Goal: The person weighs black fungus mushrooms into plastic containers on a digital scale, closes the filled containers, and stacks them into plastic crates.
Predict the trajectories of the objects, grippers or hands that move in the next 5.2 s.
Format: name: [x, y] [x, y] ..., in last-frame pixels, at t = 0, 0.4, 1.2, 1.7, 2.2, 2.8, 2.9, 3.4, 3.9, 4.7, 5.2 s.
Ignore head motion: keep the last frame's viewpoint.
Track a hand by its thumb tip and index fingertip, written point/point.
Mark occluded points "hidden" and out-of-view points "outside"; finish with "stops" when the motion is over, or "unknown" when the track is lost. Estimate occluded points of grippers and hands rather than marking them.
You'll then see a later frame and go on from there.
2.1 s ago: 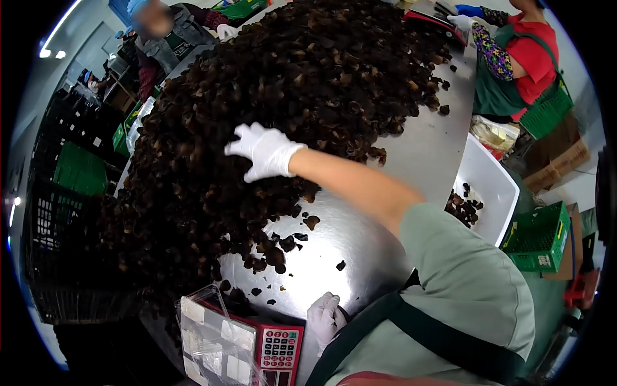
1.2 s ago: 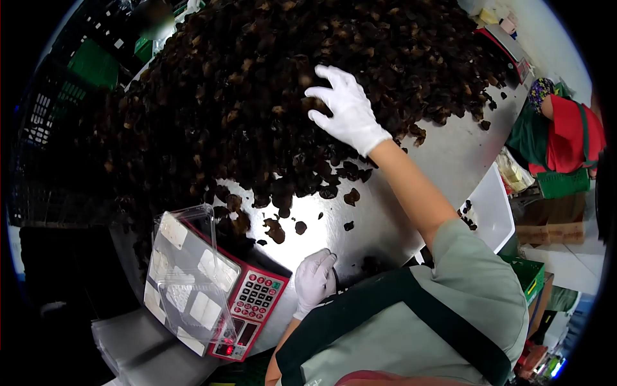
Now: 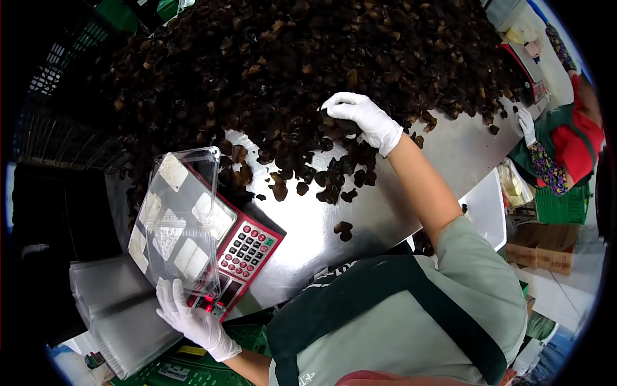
clear plastic clamshell container: [185, 224] [196, 211] [189, 201] stops
handful of black fungus: [341, 124] [258, 159] [208, 203] [195, 230] [210, 219] [204, 212] [206, 217] [204, 228] [204, 228] hidden hidden
handful of black fungus: hidden hidden hidden hidden hidden hidden hidden [301, 158] [172, 205] hidden hidden
handful of black fungus: hidden hidden hidden hidden hidden hidden hidden hidden hidden [304, 124] [162, 221]
left hand: [188, 308]/[177, 281] [220, 269]/[209, 262] [181, 242]/[165, 236] [169, 258]/[153, 252] [141, 252]/[141, 243] [212, 241]/[209, 232] [207, 234]/[206, 231] [192, 230]/[172, 212] [178, 259]/[154, 238] [140, 291]/[114, 287] [117, 311]/[101, 307]
right hand: [327, 112]/[323, 112] [222, 146]/[218, 152] [179, 237]/[168, 235] [169, 259]/[141, 248] [395, 125]/[392, 132] [373, 208]/[360, 163] [343, 211]/[323, 169] [290, 155]/[291, 148] [160, 221]/[163, 210] [298, 128]/[290, 113] [164, 226]/[147, 212]

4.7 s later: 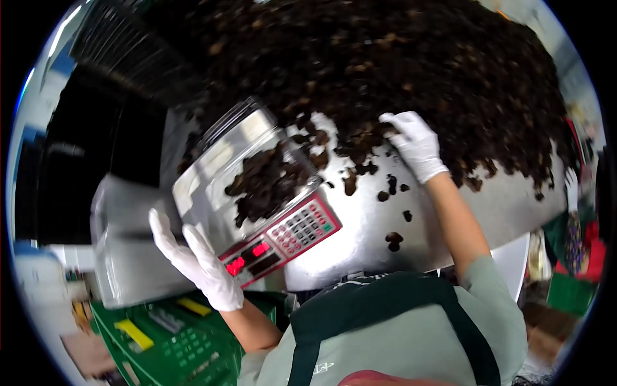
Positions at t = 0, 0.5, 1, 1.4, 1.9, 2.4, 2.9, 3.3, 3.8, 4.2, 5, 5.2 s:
clear plastic clamshell container: [253, 169] [253, 169] [253, 169] [253, 169] [255, 166] [236, 162] [241, 171] [245, 180] [251, 180] [252, 178] [260, 174] [255, 177]
handful of black fungus: [393, 133] [246, 166] [246, 104] hidden hidden hidden hidden hidden hidden hidden hidden hidden
left hand: [186, 227]/[155, 213] [148, 237]/[128, 227] [249, 198]/[229, 175] [171, 160]/[168, 147] [205, 143]/[192, 135] [179, 161]/[171, 147] [174, 179]/[169, 164] [189, 196]/[178, 181] [202, 210]/[188, 194] [205, 213]/[192, 197] [201, 196]/[189, 179] [198, 197]/[186, 181]
right hand: [387, 135]/[384, 119] [247, 171]/[233, 152] [230, 115]/[236, 127] [344, 114]/[336, 117] [293, 215]/[279, 203] [353, 151]/[355, 135] [297, 140]/[288, 125] [316, 145]/[312, 133] [355, 182]/[349, 169] [328, 155]/[330, 152] [412, 239]/[412, 219] [374, 225]/[366, 215]

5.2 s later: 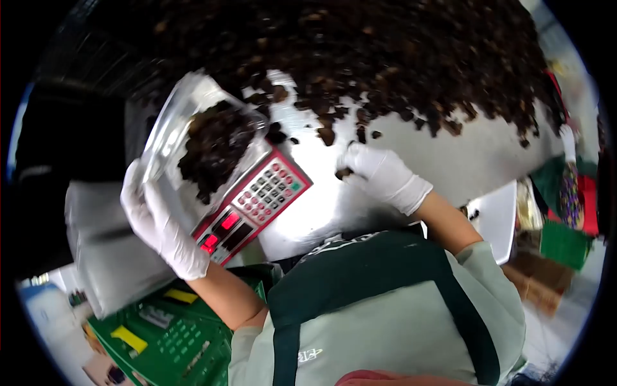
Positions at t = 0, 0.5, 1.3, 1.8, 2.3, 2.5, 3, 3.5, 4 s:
clear plastic clamshell container: [204, 143] [189, 146] [207, 141] [209, 146] [202, 148] [203, 156] [246, 274] outside [144, 380]
left hand: [148, 178]/[136, 164] [149, 182]/[140, 164] [195, 201]/[168, 178] [200, 200]/[176, 178] [205, 205]/[174, 188] [206, 215]/[171, 195] [186, 336]/[177, 258] outside outside
right hand: [347, 178]/[337, 168] [224, 213]/[215, 192] [248, 109]/[241, 108] [241, 143]/[243, 107] [240, 110]/[245, 118] [246, 125]/[246, 125] [277, 198]/[269, 186] [230, 245]/[215, 229] [251, 185]/[246, 182]

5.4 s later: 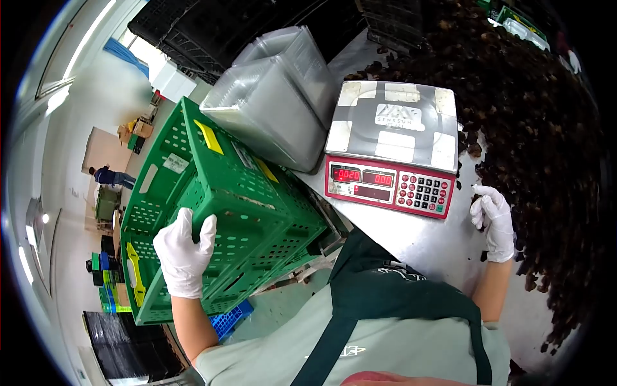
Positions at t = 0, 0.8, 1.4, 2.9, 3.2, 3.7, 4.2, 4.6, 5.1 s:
clear plastic clamshell container: hidden [253, 57] [416, 115] [421, 123] stops
handful of black fungus: hidden hidden [512, 187] [398, 135] [417, 142] [417, 142] hidden hidden hidden
handful of black fungus: hidden hidden hidden hidden [511, 201] [514, 181] [408, 134] hidden hidden
left hand: [210, 217]/[190, 225] [246, 69]/[238, 71] [420, 141]/[414, 128] [394, 171]/[399, 157] [394, 169]/[404, 155] [397, 176]/[409, 156] [406, 154]/[390, 115] [406, 156]/[387, 119] [401, 159]/[391, 126]
right hand: [484, 196]/[475, 190] [502, 236]/[494, 226] [499, 192]/[518, 160] [401, 144]/[417, 117] [493, 213]/[516, 184] [510, 176]/[511, 172] [398, 146]/[406, 126] [470, 195]/[490, 160] [451, 163]/[454, 150]

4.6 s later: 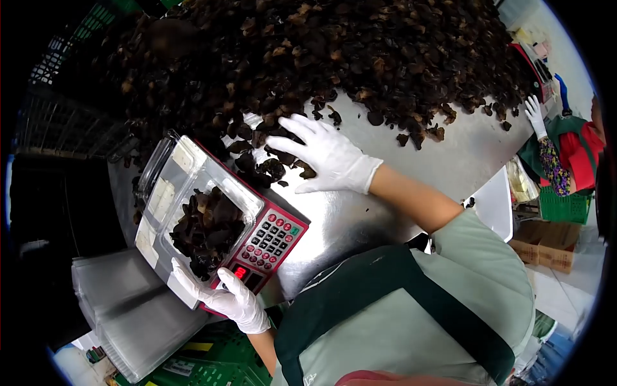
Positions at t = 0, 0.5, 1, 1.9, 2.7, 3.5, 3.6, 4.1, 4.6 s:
handful of black fungus: hidden hidden hidden hidden hidden [209, 224] [205, 207] [262, 142] [311, 123]
left hand: [216, 267]/[172, 268] [219, 267]/[182, 262] [224, 270]/[189, 260] [177, 345]/[159, 353] [169, 315]/[145, 321] [198, 268]/[168, 251] [195, 270]/[164, 256] [148, 271]/[121, 265] [129, 247]/[114, 239]
right hand: [297, 186]/[272, 140] [256, 177]/[244, 165] [260, 128]/[251, 114] [193, 255]/[162, 248] [273, 120]/[280, 118] [211, 235]/[205, 235] [203, 217]/[193, 219] [249, 123]/[240, 120] [311, 97]/[287, 99]

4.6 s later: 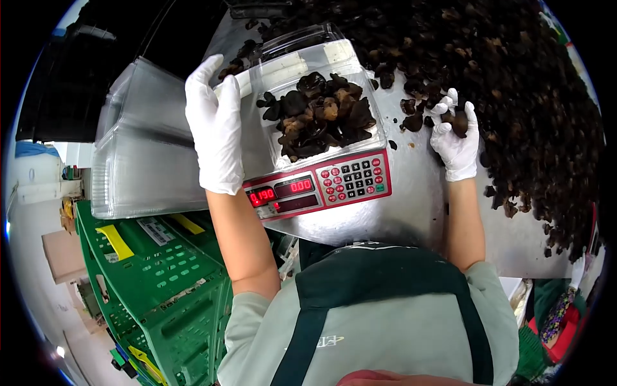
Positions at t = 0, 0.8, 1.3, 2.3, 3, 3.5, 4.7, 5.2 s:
clear plastic clamshell container: [314, 98] [314, 98] [316, 98] [321, 106] [253, 300] [117, 292] hidden hidden
clear plastic clamshell container: hidden hidden hidden hidden hidden hidden [133, 51] [356, 134]
handful of black fungus: [456, 123] [427, 127] [454, 154] [411, 153] [346, 324] [429, 215] hidden hidden
left hand: [231, 78]/[219, 59] [334, 78]/[333, 44] [257, 58]/[232, 48] [283, 152]/[265, 125] outside/[138, 319] [109, 306]/[111, 291] [136, 148]/[145, 123] [348, 161]/[334, 126]
right hand: [469, 106]/[455, 91] [422, 91]/[386, 63] [451, 118]/[440, 123] [383, 123]/[388, 139] [323, 319]/[320, 315] [417, 183]/[411, 192] [499, 185]/[527, 168] [493, 150]/[502, 139]

